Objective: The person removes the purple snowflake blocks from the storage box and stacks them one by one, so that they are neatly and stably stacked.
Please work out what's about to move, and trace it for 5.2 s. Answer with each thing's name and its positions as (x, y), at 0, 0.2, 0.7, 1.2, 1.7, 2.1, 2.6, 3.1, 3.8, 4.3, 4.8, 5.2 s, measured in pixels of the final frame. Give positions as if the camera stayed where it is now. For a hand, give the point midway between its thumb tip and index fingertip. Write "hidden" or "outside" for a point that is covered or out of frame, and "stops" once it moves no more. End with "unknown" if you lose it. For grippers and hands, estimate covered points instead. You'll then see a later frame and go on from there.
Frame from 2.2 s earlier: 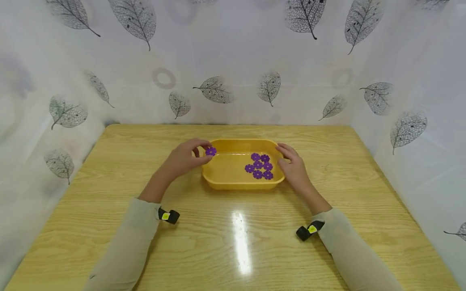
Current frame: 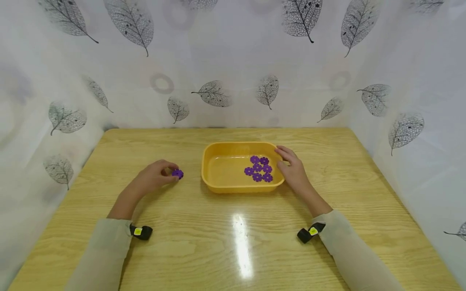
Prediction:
left hand: (177, 175) (177, 175) (177, 175) (177, 174) (177, 173) (176, 168) (197, 158) (225, 155) (248, 166) (250, 171) stops

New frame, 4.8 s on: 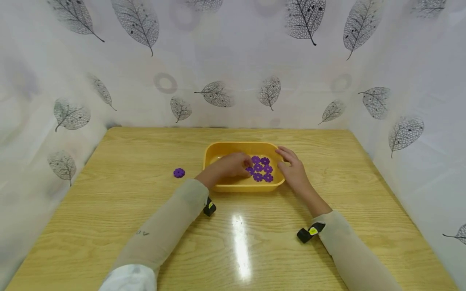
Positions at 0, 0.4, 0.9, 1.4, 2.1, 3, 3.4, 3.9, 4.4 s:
purple snowflake block: (250, 171) (249, 169) (249, 169) (248, 170) (248, 168) (248, 155) (226, 151) (197, 158) (181, 164)
left hand: (252, 172) (252, 170) (252, 170) (250, 169) (250, 171) (249, 159) (228, 154) (198, 160) (182, 165)

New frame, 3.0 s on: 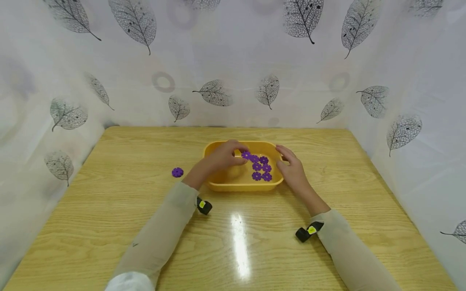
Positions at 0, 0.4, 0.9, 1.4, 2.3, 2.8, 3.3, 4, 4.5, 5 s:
purple snowflake block: (246, 154) (224, 151) (195, 158) (179, 164) (175, 169) stops
left hand: (248, 158) (226, 153) (197, 159) (180, 164) (177, 170) (177, 171) (177, 171) (179, 167) (211, 158) (246, 164)

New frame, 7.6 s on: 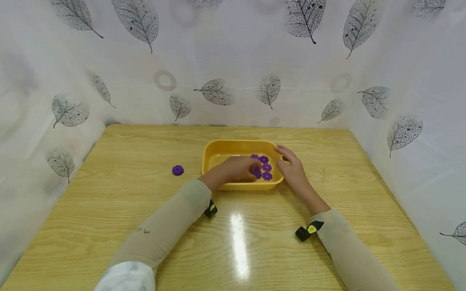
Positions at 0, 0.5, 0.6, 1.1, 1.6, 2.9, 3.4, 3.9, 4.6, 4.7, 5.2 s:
purple snowflake block: (257, 173) (258, 167) (258, 165) (244, 156) (230, 156) (177, 165) (177, 168) stops
left hand: (259, 175) (260, 170) (259, 167) (245, 159) (231, 158) (177, 165) (177, 168) (177, 168) (178, 166) (178, 164) (214, 151)

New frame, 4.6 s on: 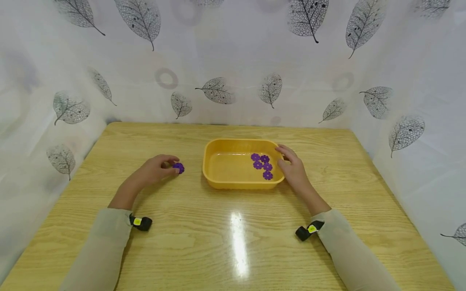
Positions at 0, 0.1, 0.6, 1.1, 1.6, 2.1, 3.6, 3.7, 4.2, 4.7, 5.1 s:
purple snowflake block: (258, 165) (258, 165) (258, 165) (258, 165) (258, 165) (258, 165) (258, 166) (258, 166) (258, 165) (260, 160) (251, 153)
left hand: (178, 165) (179, 162) (215, 150) (242, 153) (259, 160) (260, 165) (260, 167) (260, 167) (259, 168) (260, 162) (251, 155)

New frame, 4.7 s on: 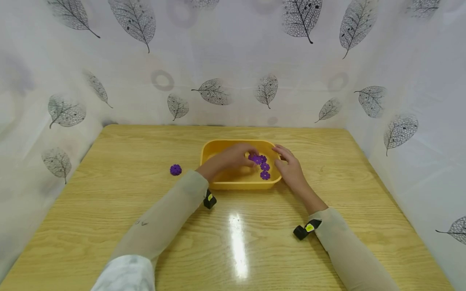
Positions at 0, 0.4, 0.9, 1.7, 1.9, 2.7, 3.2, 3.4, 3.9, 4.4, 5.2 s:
purple snowflake block: (257, 160) (247, 153) (226, 151) (185, 157) (176, 161) (173, 165) (174, 167) stops
left hand: (257, 162) (248, 156) (226, 153) (184, 157) (176, 162) (173, 166) (173, 167) (173, 167) (173, 166) (191, 155) (244, 160)

